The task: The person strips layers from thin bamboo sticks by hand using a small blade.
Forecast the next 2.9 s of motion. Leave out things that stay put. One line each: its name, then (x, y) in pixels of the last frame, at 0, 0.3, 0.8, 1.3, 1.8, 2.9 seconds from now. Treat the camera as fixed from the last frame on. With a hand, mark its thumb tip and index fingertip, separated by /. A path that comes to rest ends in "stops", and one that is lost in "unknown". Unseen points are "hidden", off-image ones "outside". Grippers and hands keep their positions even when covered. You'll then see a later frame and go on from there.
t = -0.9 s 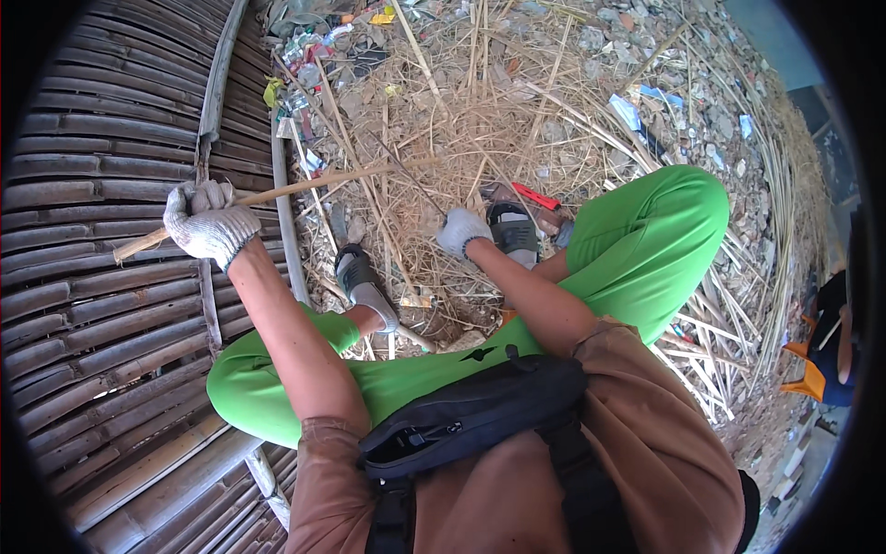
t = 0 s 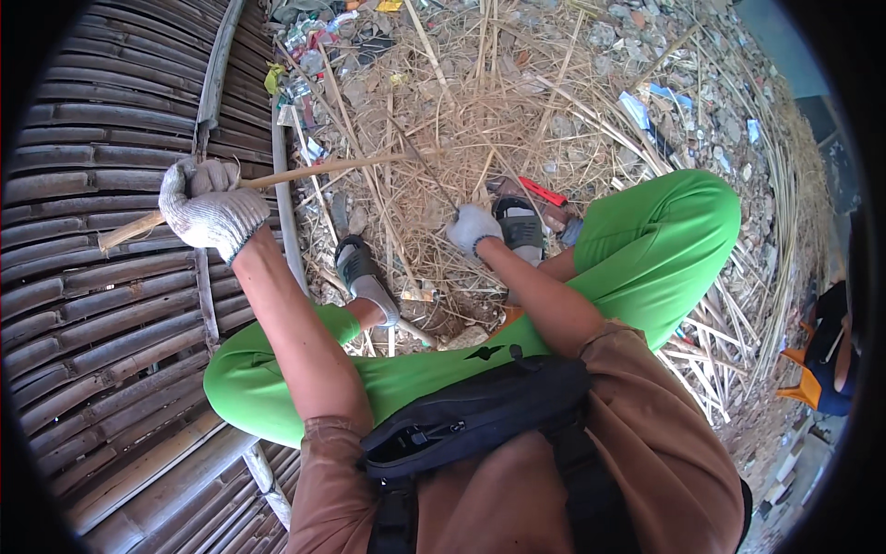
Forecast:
thin bamboo stick: (274, 179) (260, 185) (264, 178) (264, 184) (272, 151) (259, 145)
narrow metal knife: (426, 168) (358, 165) (406, 169) (447, 173) (410, 180) (445, 155)
left hand: (168, 171)/(185, 179) (161, 178)/(181, 195) (163, 175)/(179, 180) (163, 177)/(178, 183) (164, 164)/(216, 150) (232, 117)/(242, 113)
right hand: (438, 221)/(447, 218) (407, 225)/(422, 222) (431, 230)/(439, 225) (452, 225)/(459, 222) (412, 222)/(425, 220) (450, 208)/(461, 210)

